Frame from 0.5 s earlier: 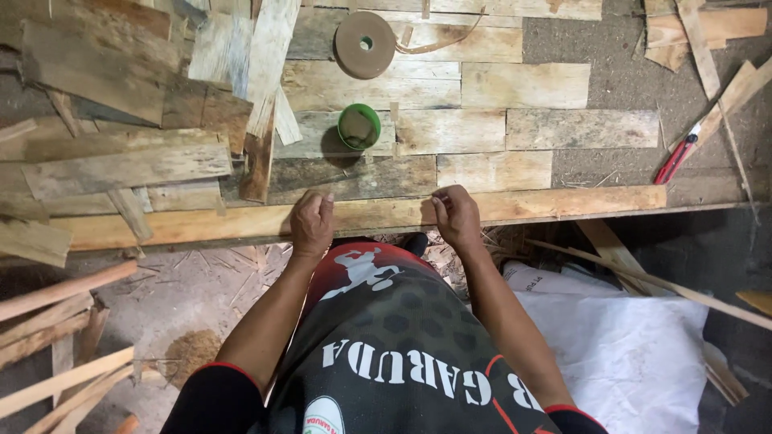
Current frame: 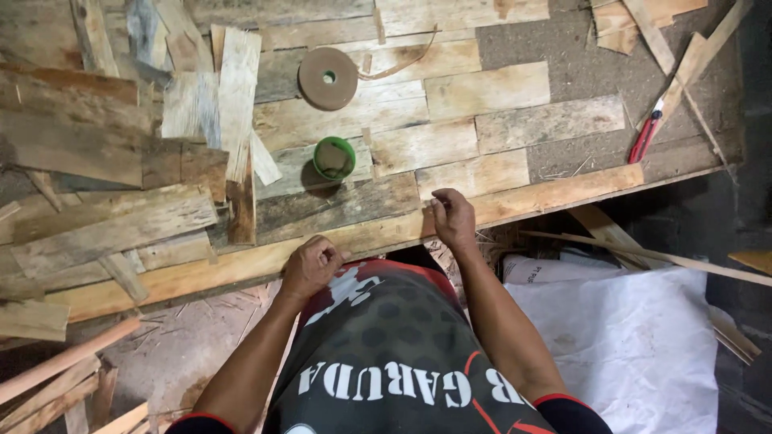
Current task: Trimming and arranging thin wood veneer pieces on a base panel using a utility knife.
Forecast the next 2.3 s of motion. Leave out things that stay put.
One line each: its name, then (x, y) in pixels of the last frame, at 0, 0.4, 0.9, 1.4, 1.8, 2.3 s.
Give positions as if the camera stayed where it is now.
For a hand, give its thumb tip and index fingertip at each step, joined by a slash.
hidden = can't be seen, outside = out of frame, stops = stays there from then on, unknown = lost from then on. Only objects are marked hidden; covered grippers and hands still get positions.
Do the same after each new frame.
left hand: (348, 252)/(330, 258) (356, 247)/(344, 247) (369, 220)/(359, 220) (384, 206)/(376, 203) (415, 180)/(404, 177) (412, 190)/(406, 188)
right hand: (435, 200)/(435, 193) (476, 118)/(480, 113) (496, 24)/(498, 14) (481, 25)/(485, 20) (493, 41)/(491, 39) (466, 89)/(460, 84)

